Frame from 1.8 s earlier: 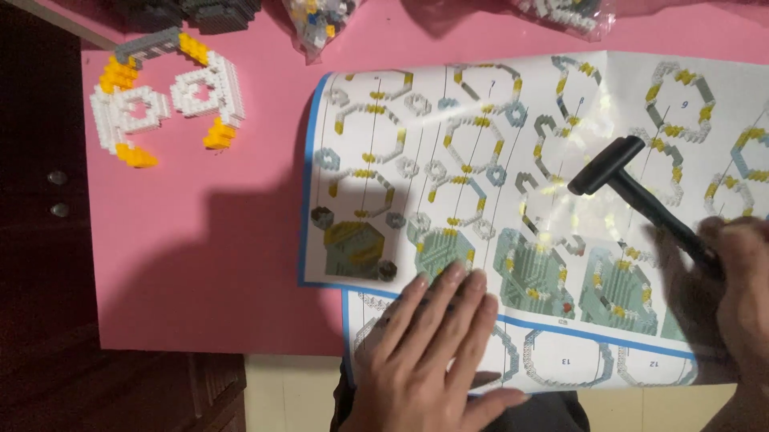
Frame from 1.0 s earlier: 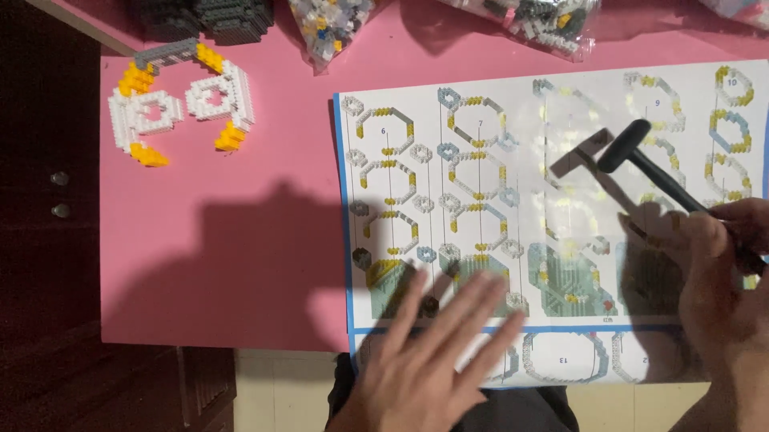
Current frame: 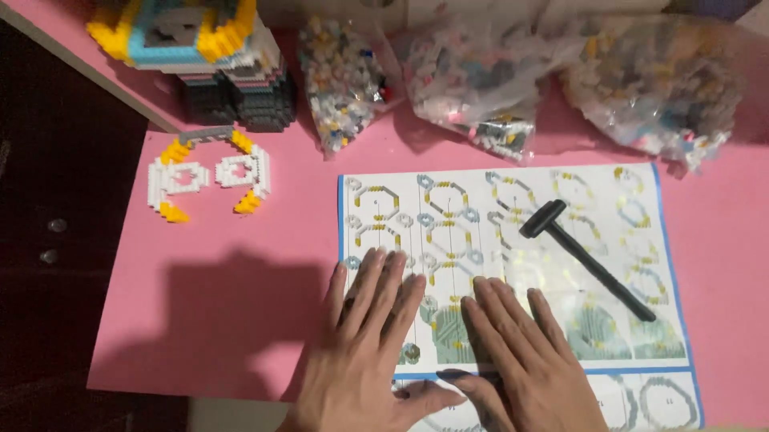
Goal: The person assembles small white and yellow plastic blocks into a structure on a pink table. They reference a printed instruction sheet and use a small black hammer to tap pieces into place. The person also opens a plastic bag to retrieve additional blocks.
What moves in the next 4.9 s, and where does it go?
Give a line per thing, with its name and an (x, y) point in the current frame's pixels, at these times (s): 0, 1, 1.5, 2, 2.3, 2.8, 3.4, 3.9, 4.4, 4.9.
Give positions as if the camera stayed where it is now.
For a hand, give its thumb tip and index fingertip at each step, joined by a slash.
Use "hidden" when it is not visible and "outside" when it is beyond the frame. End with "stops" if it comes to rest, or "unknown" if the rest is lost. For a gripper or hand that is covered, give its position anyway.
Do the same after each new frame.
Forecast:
small black hammer: (589, 260) (579, 247) stops
left hand: (462, 392)/(423, 275) (474, 267)/(467, 193) (480, 263)/(469, 195) (479, 266)/(469, 198) (482, 266)/(469, 198) (481, 267)/(469, 196) (476, 265)/(473, 187) (476, 265)/(479, 186) (480, 266)/(477, 186) (483, 251)/(495, 228)
right hand: (451, 382)/(467, 299) (607, 305)/(625, 282) (647, 319)/(634, 307) (642, 347)/(651, 372) (636, 338)/(644, 363) (666, 327)/(641, 350) (696, 280)/(692, 289) (687, 124)/(680, 118) (689, 121)/(692, 114) (525, 258)/(525, 248)

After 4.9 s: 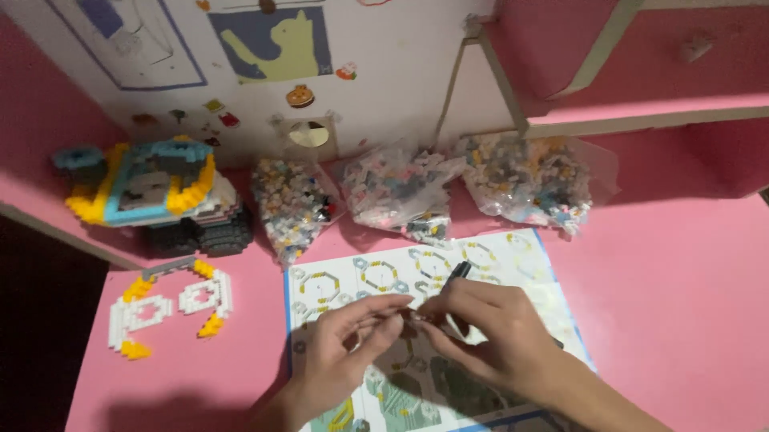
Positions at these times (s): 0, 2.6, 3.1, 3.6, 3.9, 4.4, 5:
long white block strip: (408, 313) hidden hidden hidden (374, 296) (383, 300) (377, 297)
left hand: (399, 323)/(412, 302) (366, 290)/(372, 285) (370, 293)/(377, 288) (370, 299)/(378, 291) (374, 306)/(384, 298) (379, 305)/(391, 300) (371, 302)/(387, 292)

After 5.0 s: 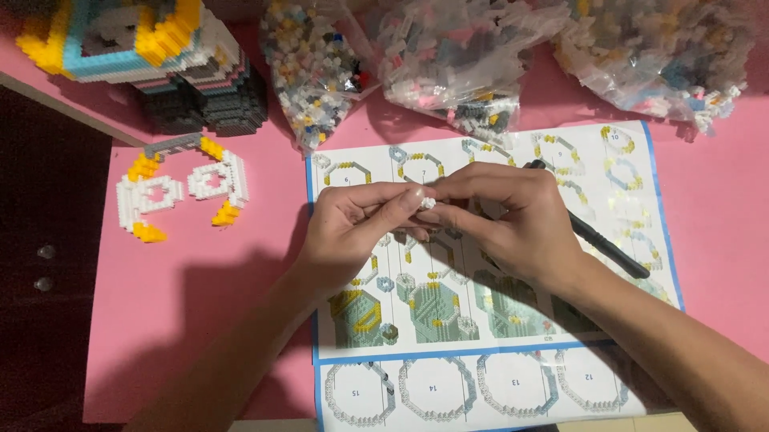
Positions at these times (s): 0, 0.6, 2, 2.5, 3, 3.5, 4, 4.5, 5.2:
long white block strip: (422, 196) (413, 184) (415, 194) (416, 199) (416, 201) (415, 200) (415, 200) (421, 202) (431, 227)
small white block: (429, 203) (445, 185) (434, 195) (431, 198) (430, 200) (427, 199) (424, 199) (434, 200) hidden
left hand: (415, 201)/(436, 191) (403, 188)/(419, 173) (402, 197)/(410, 166) (407, 202)/(413, 191) (405, 201)/(412, 194) (405, 198)/(411, 194) (406, 200)/(411, 193) (418, 215)/(417, 200) (432, 257)/(438, 231)
right hand: (428, 211)/(425, 193) (451, 194)/(441, 181) (448, 196)/(443, 192) (446, 198)/(441, 200) (446, 198)/(442, 199) (439, 198)/(435, 203) (439, 201)/(435, 202) (463, 184)/(453, 183) (661, 280)/(669, 274)

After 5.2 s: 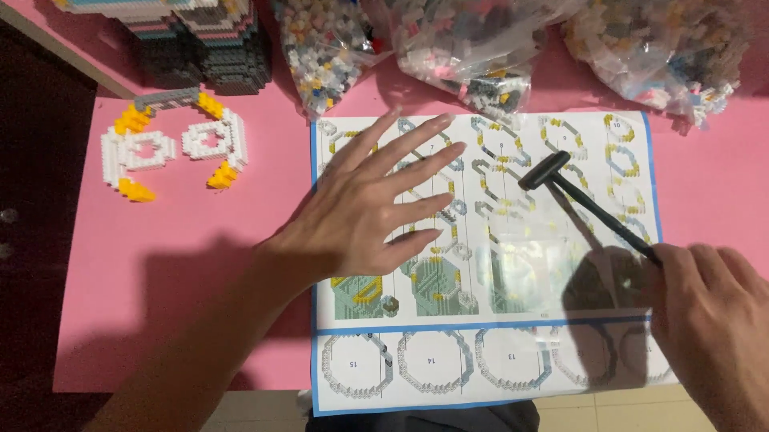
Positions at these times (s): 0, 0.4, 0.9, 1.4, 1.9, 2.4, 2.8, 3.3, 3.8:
small black hammer: (597, 211) (532, 245) (543, 245) (529, 249) (652, 196) (617, 204) (611, 201) stops
long white block strip: (442, 196) (445, 211) (441, 212) (442, 210) (445, 219) (455, 217) (483, 234) (525, 248) (598, 258)
small white block: hidden hidden hidden hidden hidden (464, 218) (492, 236) hidden hidden
left hand: (441, 228)/(448, 202) (425, 222)/(428, 225) (424, 226)/(427, 226) (425, 223)/(432, 223) (440, 223)/(443, 220) (450, 223)/(450, 212) (469, 245)/(472, 233) (480, 243)/(489, 237) (451, 191)/(460, 211)
right hand: (651, 263)/(659, 258) (599, 309)/(593, 290) (607, 307)/(603, 286) (589, 315)/(588, 292) (691, 274)/(668, 265) (668, 255)/(668, 235) (570, 271)/(588, 251) (549, 265)/(561, 258) (590, 263)/(607, 258)

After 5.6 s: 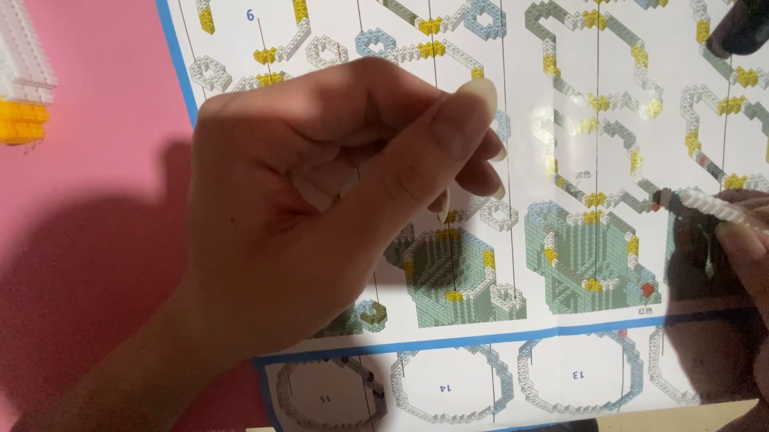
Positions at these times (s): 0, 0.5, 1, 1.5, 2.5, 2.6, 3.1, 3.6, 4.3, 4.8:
long white block strip: (721, 209) (717, 211) (707, 213) (503, 170) outside outside outside outside (384, 6) outside
left hand: (488, 116)/(496, 152) (493, 118)/(504, 157) (483, 143)/(494, 174) (493, 160)/(529, 7) outside outside outside outside outside (404, 18)/outside
right hand: (729, 220)/(720, 197) (733, 226)/(718, 197) (722, 224)/(737, 217) (510, 194)/(513, 181) outside outside outside outside outside outside

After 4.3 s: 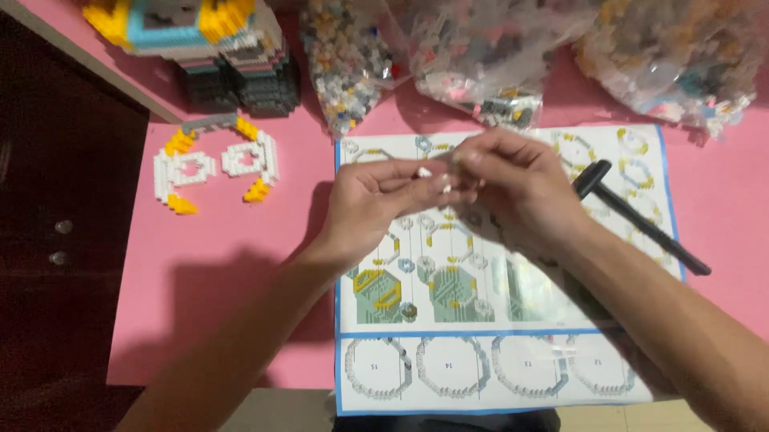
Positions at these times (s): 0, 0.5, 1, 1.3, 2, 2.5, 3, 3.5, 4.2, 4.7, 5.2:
long white block strip: (434, 180) (434, 178) (466, 218) (460, 211) (456, 218) (443, 206) (446, 185) (445, 187) (447, 196) (450, 197) (450, 212)
tiny white block: (473, 149) (481, 142) (483, 140) (489, 139) (484, 145) (477, 146) (475, 146) (464, 178) (455, 190) (462, 190) (464, 200)
left hand: (448, 179)/(452, 168) (442, 186)/(445, 152) (467, 228)/(480, 188) (462, 222)/(472, 202) (470, 233)/(469, 223) (462, 220)/(456, 213) (446, 190)/(460, 168) (445, 197)/(452, 164) (444, 203)/(443, 184) (444, 205)/(449, 182) (446, 218)/(447, 203)
right hand: (463, 150)/(454, 151) (489, 150)/(487, 142) (495, 146)/(485, 144) (498, 146)/(487, 137) (489, 147)/(482, 148) (481, 154)/(477, 150) (480, 154)/(469, 144) (465, 190)/(468, 174) (458, 197)/(458, 184) (467, 202)/(465, 186) (470, 207)/(463, 196)

